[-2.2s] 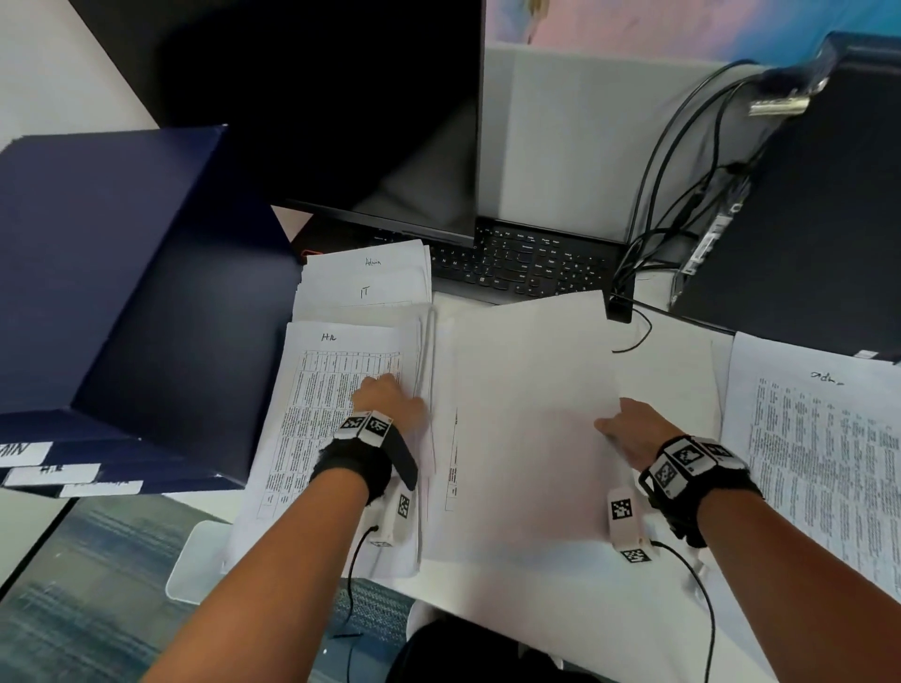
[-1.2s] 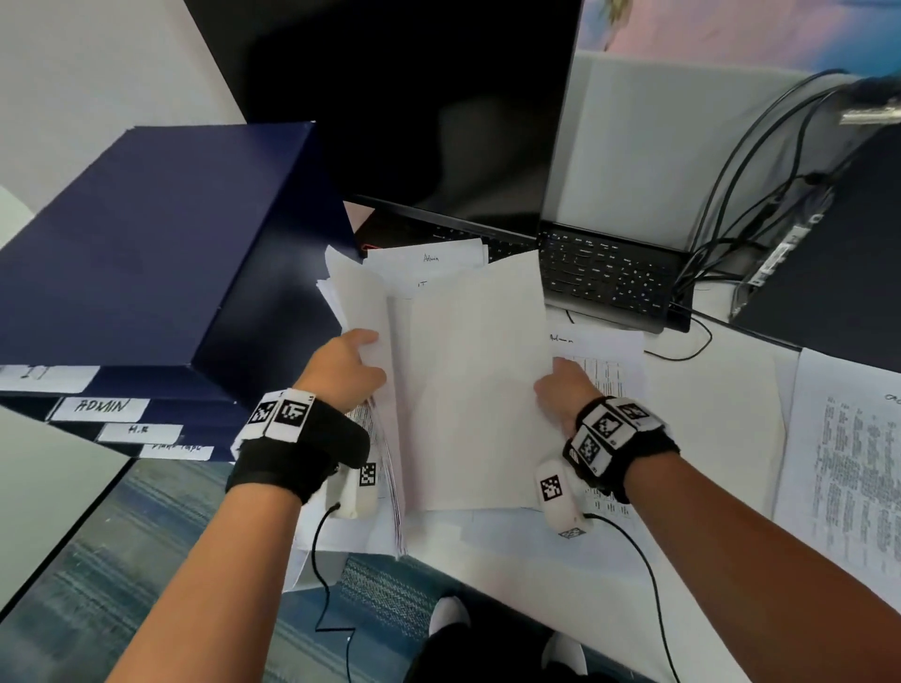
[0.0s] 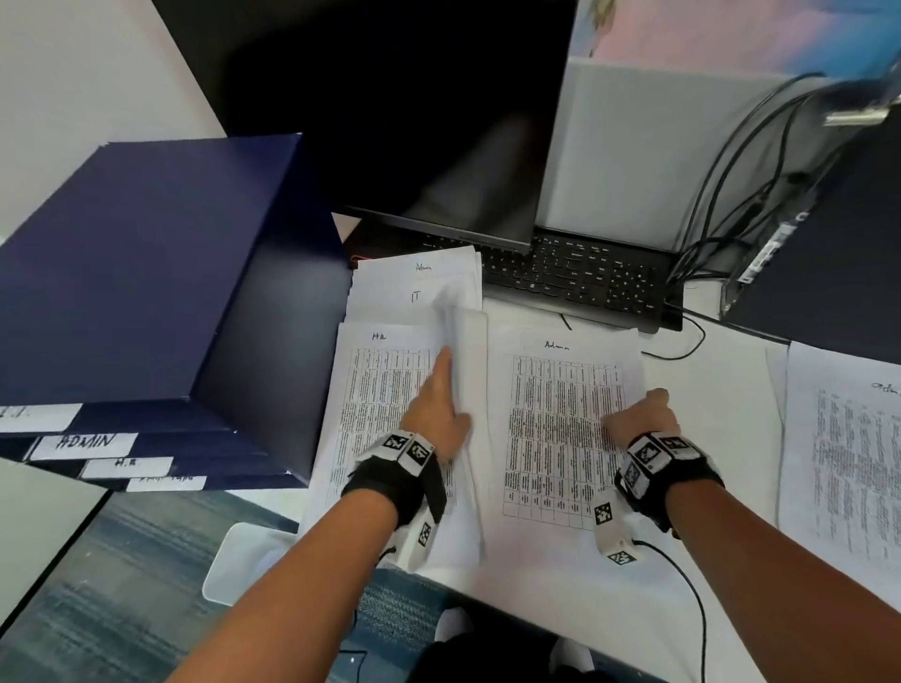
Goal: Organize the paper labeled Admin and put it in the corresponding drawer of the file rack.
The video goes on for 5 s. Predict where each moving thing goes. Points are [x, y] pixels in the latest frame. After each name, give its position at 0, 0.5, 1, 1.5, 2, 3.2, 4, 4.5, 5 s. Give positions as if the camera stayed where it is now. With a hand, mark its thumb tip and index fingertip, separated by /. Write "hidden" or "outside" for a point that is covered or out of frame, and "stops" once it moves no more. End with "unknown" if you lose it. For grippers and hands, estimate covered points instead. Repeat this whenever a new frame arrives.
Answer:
printed sheets labeled Admin: [563, 444] [590, 473] [610, 455] [640, 433] [638, 439] [650, 272] [594, 375] stops
left hand: [466, 417]/[445, 347] [495, 416]/[460, 384] [521, 386]/[502, 369] [519, 358]/[527, 365] [504, 366]/[512, 366] [532, 262]/[532, 251] [496, 382]/[440, 362] [447, 379]/[465, 329] [479, 386]/[451, 352]
right hand: [614, 424]/[647, 408] [644, 426]/[641, 419] [666, 440]/[661, 430] [675, 436]/[679, 421] [669, 421]/[662, 415] [671, 326]/[672, 301] [654, 418]/[651, 419] stops

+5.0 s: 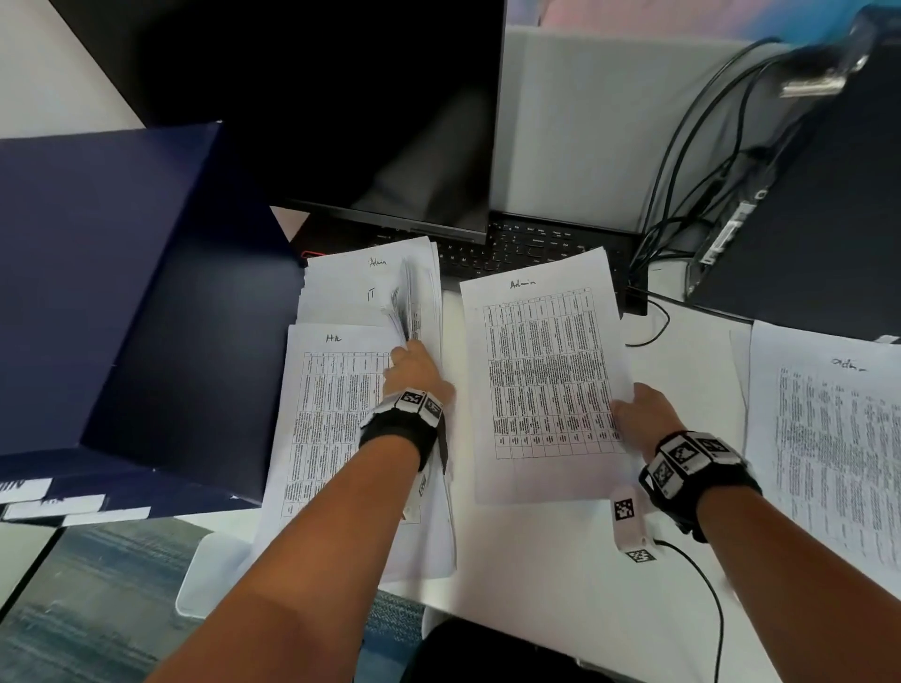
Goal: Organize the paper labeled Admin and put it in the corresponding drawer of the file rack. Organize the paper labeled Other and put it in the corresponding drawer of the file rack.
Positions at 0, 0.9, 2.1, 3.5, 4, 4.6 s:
thick paper stack with HR sheet on top: [352, 441] [318, 420] [358, 415] [352, 440] stops
printed sheets labeled Admin: [546, 376] [480, 354] hidden hidden hidden hidden
printed sheet labeled Other: [838, 462] [838, 462] [838, 462] [877, 480] [860, 479] [745, 459]
left hand: [441, 385]/[410, 351] [318, 354]/[318, 365] [383, 362]/[383, 368] [800, 491]/[719, 466] [758, 484]/[728, 469] [654, 473]/[610, 447]
right hand: [613, 406]/[614, 408] [551, 373]/[538, 373] [480, 393]/[473, 382] [856, 464]/outside [865, 462]/outside [775, 443]/[830, 446]

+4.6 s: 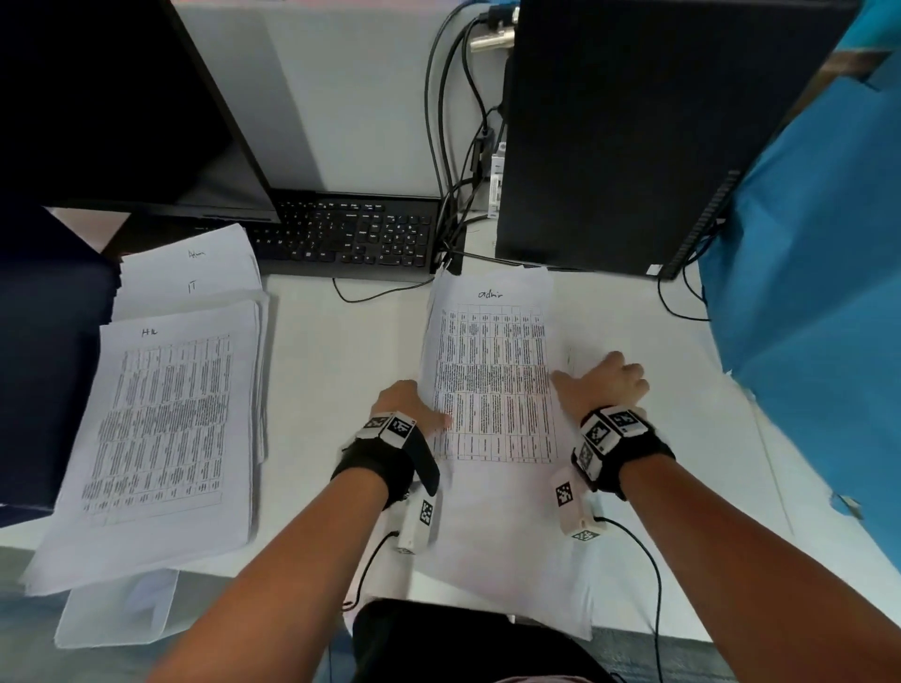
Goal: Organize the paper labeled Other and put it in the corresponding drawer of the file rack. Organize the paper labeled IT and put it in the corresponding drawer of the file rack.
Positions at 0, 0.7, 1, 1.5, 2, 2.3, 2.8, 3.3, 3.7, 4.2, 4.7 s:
printed sheet labeled Other: [493, 387] [473, 405] [426, 385] [331, 376] [335, 393] [342, 394] [357, 401] [368, 432] [362, 448] [349, 382] [318, 388]
left hand: [450, 417]/[418, 400] [444, 417]/[398, 400] [398, 376]/[380, 384] [308, 369]/[298, 375] [289, 365]/[285, 361] [302, 372]/[283, 390] [315, 370]/[314, 390] [300, 368]/[300, 374] [294, 382]/[294, 361] [264, 368]/[272, 368] [252, 395]/[196, 384]
right hand: [555, 373]/[605, 369] [556, 400]/[567, 399] [512, 380]/[519, 365] [481, 343]/[479, 337] [477, 361]/[473, 348] [481, 325]/[487, 342] [445, 370]/[455, 366] [460, 394]/[470, 391] [457, 400]/[469, 397] [432, 313]/[430, 323] [395, 337]/[425, 325]

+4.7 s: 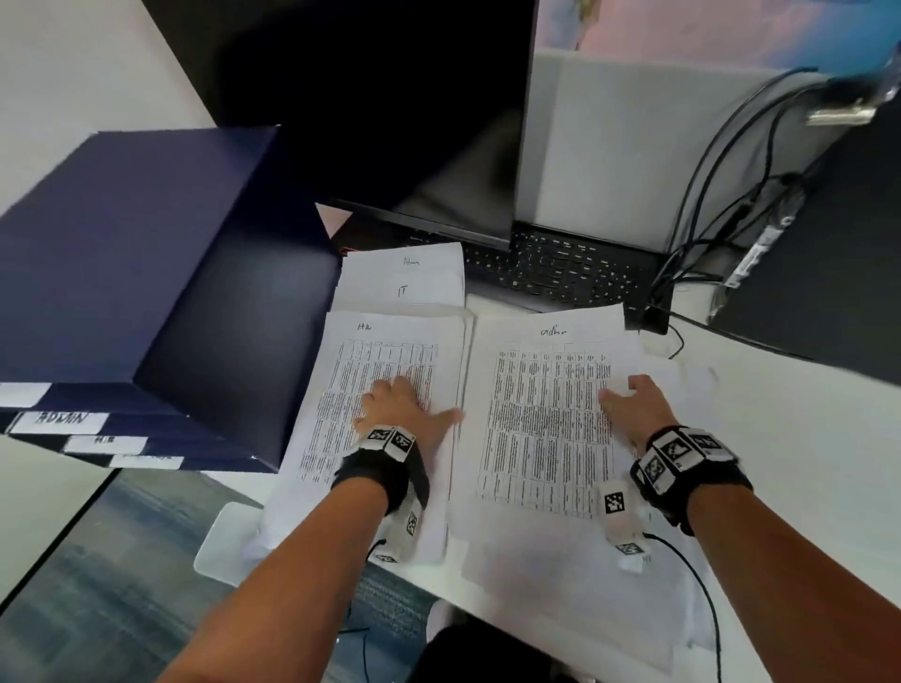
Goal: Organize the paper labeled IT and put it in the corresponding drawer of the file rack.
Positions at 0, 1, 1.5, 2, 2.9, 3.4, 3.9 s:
thick paper stack with HR sheet on top: [366, 427] [361, 426] [361, 423] [350, 400] [339, 381] [364, 417] [371, 417]
printed sheet labeled Other: [546, 430] [552, 426] [552, 423] [517, 390] [412, 345] hidden hidden
printed sheets labeled IT: [577, 591] [577, 591] [577, 591] [577, 591] [577, 591] [577, 591] [577, 461]
left hand: [459, 412]/[403, 386] [434, 376]/[439, 358] [437, 366]/[431, 365] [357, 350]/[347, 359] [350, 337]/[335, 346] [449, 379]/[444, 363] [514, 410]/[492, 403]
right hand: [603, 389]/[628, 381] [627, 416]/[623, 427] [626, 419]/[630, 418] [576, 379]/[564, 376] [447, 378]/[447, 376] [613, 393]/[613, 400] [667, 434]/[673, 416]

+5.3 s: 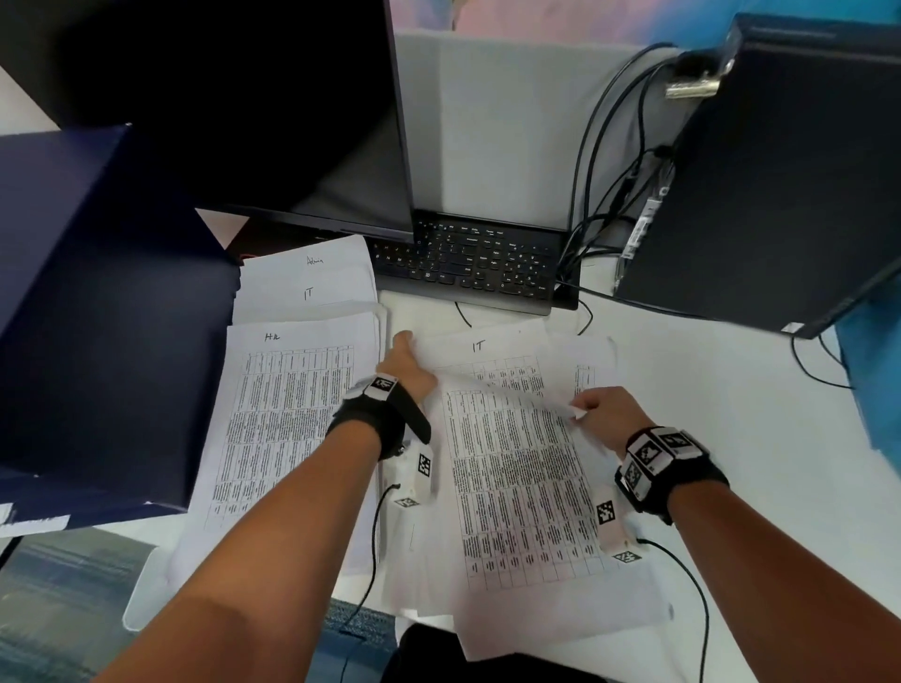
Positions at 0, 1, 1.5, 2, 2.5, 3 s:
printed sheets labeled IT: [521, 486] [533, 478] [541, 491] [539, 478] [534, 400] [516, 429]
left hand: [423, 382]/[410, 333] [438, 344]/[460, 355] [434, 345]/[437, 343] [473, 357]/[454, 357] [456, 409]/[467, 401] [451, 354]/[449, 363]
right hand: [575, 419]/[567, 427] [569, 399]/[579, 407] [565, 418]/[568, 410] [576, 401]/[576, 400] [575, 422]/[574, 414] [582, 368]/[581, 370]

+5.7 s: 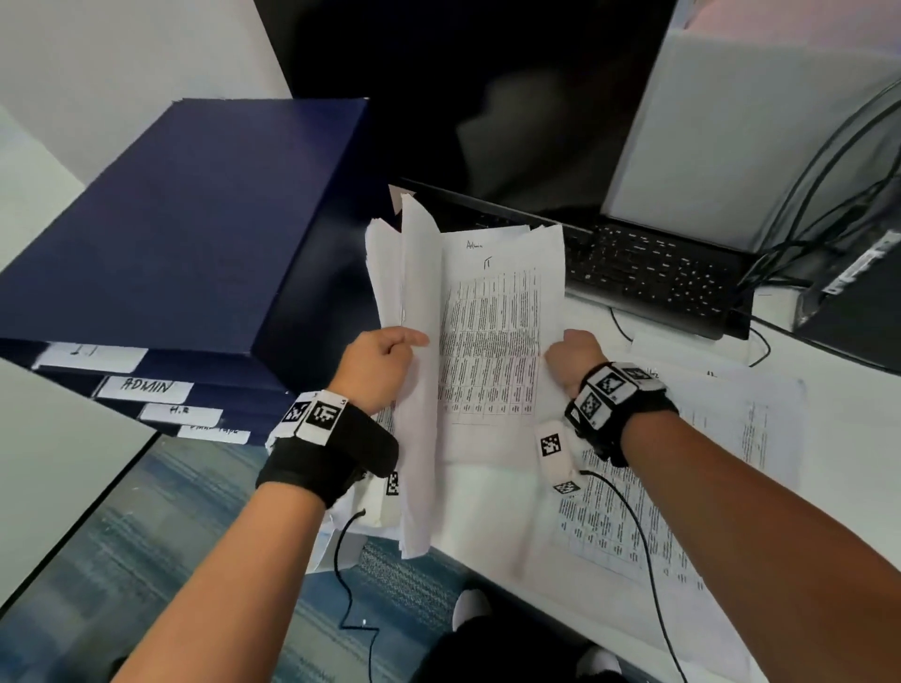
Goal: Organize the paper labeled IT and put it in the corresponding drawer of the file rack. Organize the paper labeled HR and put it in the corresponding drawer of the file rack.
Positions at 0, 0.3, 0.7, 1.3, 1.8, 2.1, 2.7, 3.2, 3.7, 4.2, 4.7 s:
thick paper stack with HR sheet on top: [405, 387] [414, 379] [433, 386] [439, 406] [439, 406] [439, 406] [439, 406] [439, 406] [439, 406] [439, 406] hidden
printed sheets labeled IT: [490, 345] [482, 360] [465, 277] stops
thin set of printed sheets labeled HR: [662, 486] [662, 486] [662, 486] [638, 479] [679, 516] [735, 503] [739, 512] [703, 477] [655, 439] [486, 419] [464, 424]
left hand: [394, 344]/[427, 339] [400, 344]/[432, 338] [431, 348]/[457, 343] [527, 396]/[532, 388] [602, 419]/[566, 391] [630, 409]/[628, 402] [656, 447]/[671, 444] [619, 410]/[599, 395] [582, 399]/[567, 388] [395, 408]/[388, 367] [446, 429]/[424, 378]
right hand: [558, 350]/[557, 350] [540, 362]/[542, 366] [531, 370]/[526, 364] [722, 451]/[745, 443] [732, 474]/[728, 469] [798, 454]/[791, 463] [776, 451]/[791, 428] [758, 436]/[750, 420] [694, 423]/[688, 413] [541, 406]/[541, 396] [534, 342]/[547, 312]

